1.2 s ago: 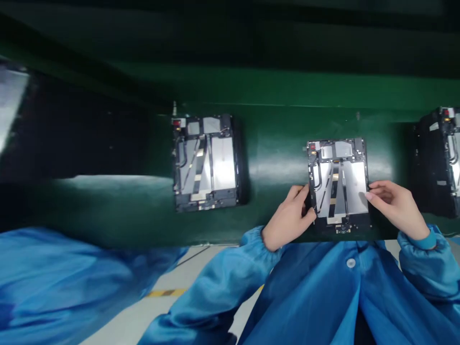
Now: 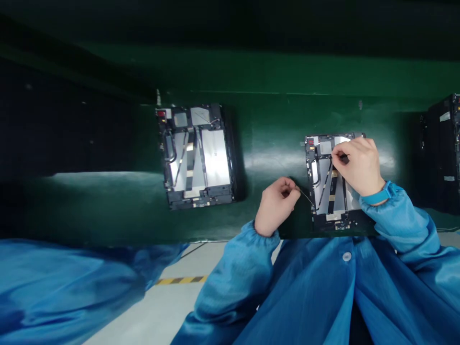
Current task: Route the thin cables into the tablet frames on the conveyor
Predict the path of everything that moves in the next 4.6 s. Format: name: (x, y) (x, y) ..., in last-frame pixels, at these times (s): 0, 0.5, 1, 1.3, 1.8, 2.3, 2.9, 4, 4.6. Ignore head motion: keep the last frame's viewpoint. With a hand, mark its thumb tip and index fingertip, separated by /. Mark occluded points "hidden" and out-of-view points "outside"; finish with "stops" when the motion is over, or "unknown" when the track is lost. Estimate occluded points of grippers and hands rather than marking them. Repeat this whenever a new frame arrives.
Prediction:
thin black cable: (305, 196) (306, 190) (306, 190) (306, 190) (303, 186) hidden hidden hidden hidden
thin antenna cable: (335, 159) (347, 175) (349, 177) (350, 179) (348, 179) (347, 153) (358, 156) (361, 155) (354, 153)
left hand: (299, 193)/(293, 193) (308, 165)/(307, 161) (312, 167)/(305, 161) (310, 164)/(307, 163) (308, 156)/(311, 162) (327, 169)/(321, 168) (332, 168)/(334, 163) (347, 152)/(347, 158) (349, 148)/(349, 152)
right hand: (339, 154)/(332, 161) (336, 169)/(332, 173) (335, 170)/(331, 174) (338, 171)/(330, 173) (339, 171)/(331, 173) (353, 152)/(345, 154) (361, 158)/(363, 154) (365, 155)/(372, 154) (356, 153)/(360, 148)

